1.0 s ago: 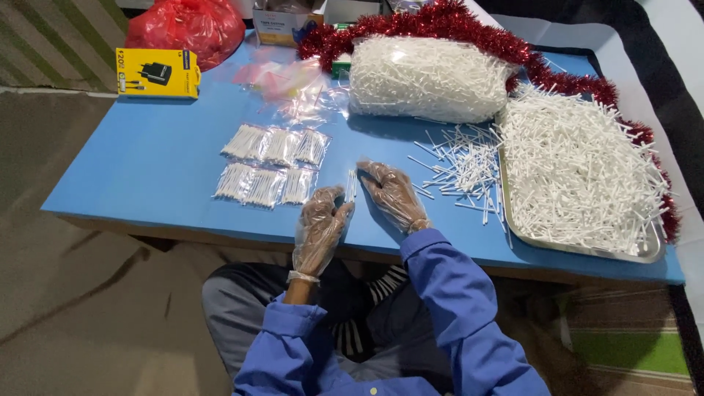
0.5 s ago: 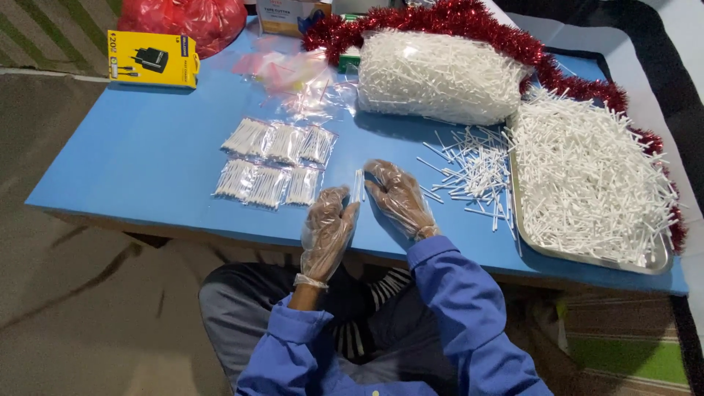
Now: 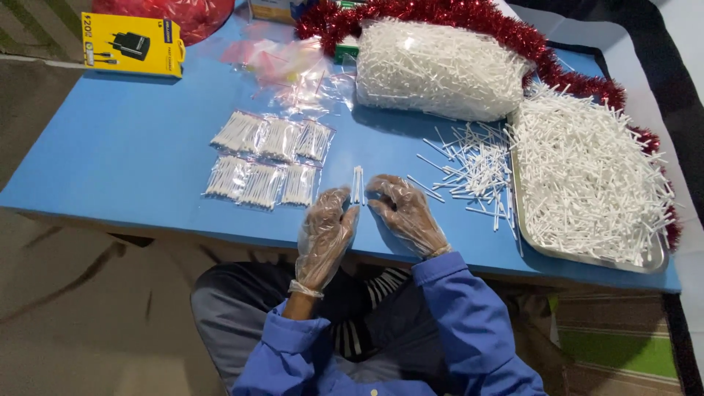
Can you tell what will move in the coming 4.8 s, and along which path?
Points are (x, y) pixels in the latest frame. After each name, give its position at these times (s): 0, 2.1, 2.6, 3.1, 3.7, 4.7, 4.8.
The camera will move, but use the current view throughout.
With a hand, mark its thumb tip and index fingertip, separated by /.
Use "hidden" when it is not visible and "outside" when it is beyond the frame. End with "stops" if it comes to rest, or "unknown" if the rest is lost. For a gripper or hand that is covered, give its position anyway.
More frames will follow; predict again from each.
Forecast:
left hand: (358, 207)/(352, 189) (454, 177)/(455, 173) (463, 168)/(459, 171) (468, 161)/(466, 151) (465, 149)/(464, 142) (459, 158)/(463, 156) (460, 159)/(464, 159)
right hand: (368, 202)/(365, 186) (476, 175)/(471, 157) (492, 182)/(490, 172) (481, 158)/(476, 150) (467, 166)/(461, 158) (465, 152)/(464, 149) (464, 153)/(463, 151)

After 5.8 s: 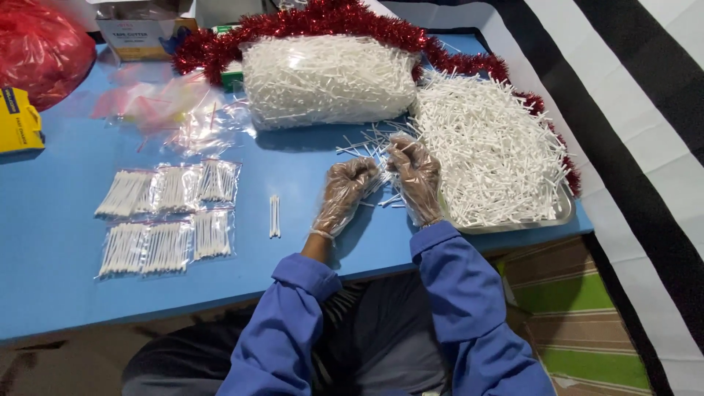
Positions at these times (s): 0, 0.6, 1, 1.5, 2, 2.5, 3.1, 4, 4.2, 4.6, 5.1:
small bunch of white cotton swabs: (377, 167) (375, 156) (372, 158) (373, 156) (367, 152) (358, 153) (355, 152) (338, 144) stops
left hand: (376, 170)/(380, 166) (378, 160)/(374, 158) (379, 164)/(372, 156) (372, 161)/(367, 156) (369, 161)/(364, 158) (364, 156)/(362, 152) (356, 150)/(354, 148) (342, 144)/(340, 141) stops
right hand: (389, 147)/(389, 143) (382, 155)/(381, 154) (383, 152)/(386, 145) (381, 153)/(379, 149) (375, 160)/(373, 157) (368, 163)/(368, 154) (386, 160)/(374, 160) (373, 177)/(367, 169) (376, 178)/(377, 178) (376, 173)/(375, 176) (379, 165)/(380, 164)

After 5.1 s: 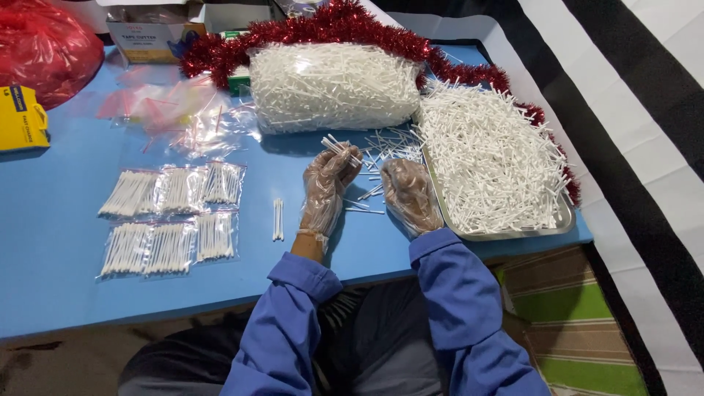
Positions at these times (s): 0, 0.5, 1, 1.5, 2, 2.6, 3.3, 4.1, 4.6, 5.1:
small bunch of white cotton swabs: (342, 152) (360, 159) (368, 169) (358, 158) (358, 156) (359, 153) (305, 222) (279, 222) stops
left hand: (346, 152)/(342, 147) (363, 162)/(358, 158) (373, 171)/(371, 169) (361, 159)/(360, 159) (365, 158)/(363, 156) (373, 152)/(368, 151) (273, 239)/(270, 226) (292, 249)/(280, 234) (289, 251)/(275, 234) (370, 221)/(370, 203)
right hand: (380, 170)/(381, 169) (389, 159)/(390, 147) (388, 158)/(393, 156) (378, 164)/(375, 157) (375, 169)/(373, 163) (377, 163)/(379, 160) (306, 200)/(306, 196) (280, 239)/(282, 223) (313, 216)/(314, 206) (406, 183)/(409, 172)

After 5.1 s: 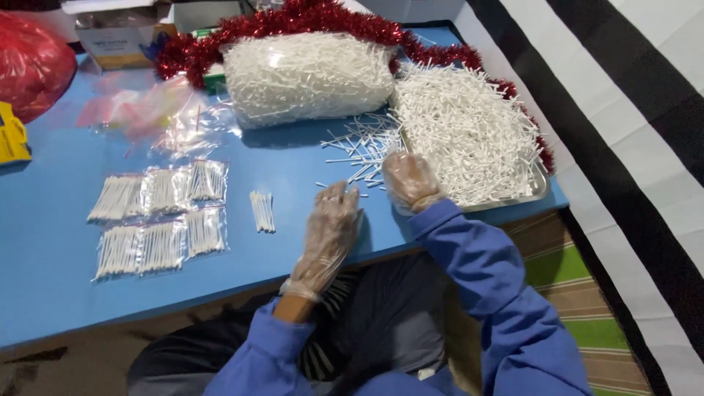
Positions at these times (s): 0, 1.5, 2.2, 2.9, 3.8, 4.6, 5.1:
small bunch of white cotton swabs: hidden (357, 162) (333, 148) (360, 162) stops
left hand: (357, 204)/(355, 188) (354, 153)/(356, 155) (338, 150)/(331, 145) (363, 167)/(363, 161) (358, 154)/(358, 154) (352, 165)/(350, 157) (358, 167)/(353, 156)
right hand: (390, 166)/(392, 155) (356, 170)/(354, 159) (365, 164)/(359, 171) (375, 151)/(373, 154) (379, 148)/(379, 143) (370, 176)/(358, 142) (360, 166)/(359, 153)

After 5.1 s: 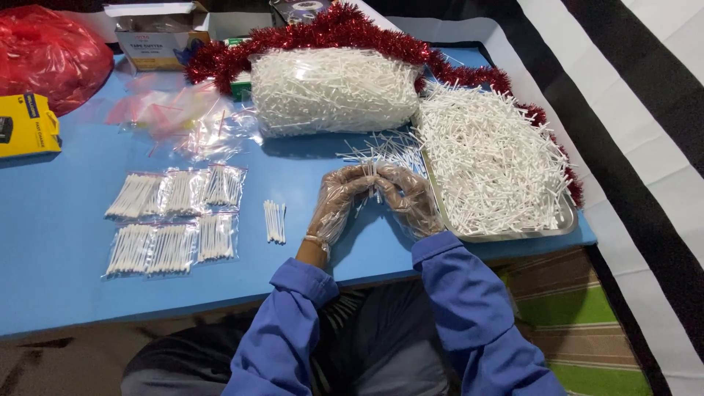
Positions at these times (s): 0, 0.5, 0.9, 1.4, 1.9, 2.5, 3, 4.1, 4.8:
small bunch of white cotton swabs: (372, 179) (379, 188) (380, 189) (377, 188) (376, 188) (376, 191) (371, 185) (366, 176) (325, 220)
left hand: (373, 181)/(369, 169) (382, 192)/(381, 176) (380, 193)/(378, 175) (379, 194)/(372, 170) (380, 195)/(374, 172) (380, 197)/(376, 171) (375, 187)/(365, 162) (372, 175)/(357, 157) (285, 206)/(281, 195)
right hand: (376, 180)/(376, 167) (381, 175)/(383, 163) (386, 177)/(377, 167) (381, 182)/(383, 174) (383, 176)/(374, 163) (372, 172)/(374, 152) (391, 172)/(387, 154) (383, 177)/(386, 176) (340, 215)/(342, 214)

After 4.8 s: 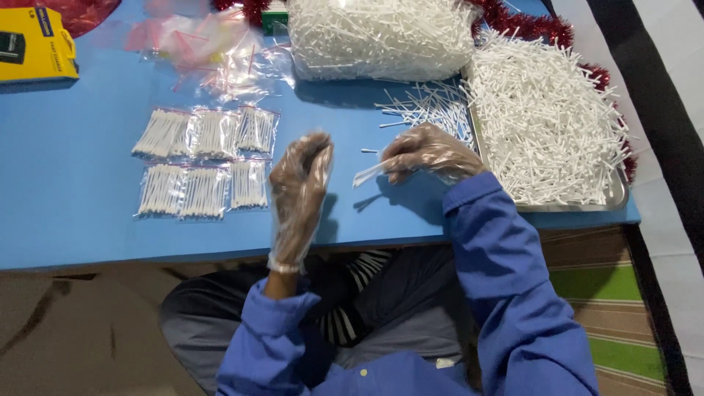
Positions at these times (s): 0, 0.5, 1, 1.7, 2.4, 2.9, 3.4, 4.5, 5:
small bunch of white cotton swabs: (374, 172) (343, 181) (357, 182) stops
few white cotton swabs: hidden hidden hidden hidden (404, 125) (398, 126) (397, 122) (405, 113) (412, 105)
left hand: (331, 152)/(326, 139) (335, 203)/(337, 196) (336, 208)/(342, 201) (334, 188)/(340, 179) (401, 127)/(398, 124) (395, 128)/(392, 127) (393, 118)/(389, 121) (405, 118)/(404, 118) (414, 113)/(410, 108)
right hand: (384, 167)/(385, 166) (334, 173)/(340, 167) (355, 199)/(357, 185) (397, 152)/(398, 150) (410, 132)/(410, 128) (409, 129)/(408, 127) (412, 131)/(414, 129) (439, 115)/(441, 108) (417, 120)/(411, 113)

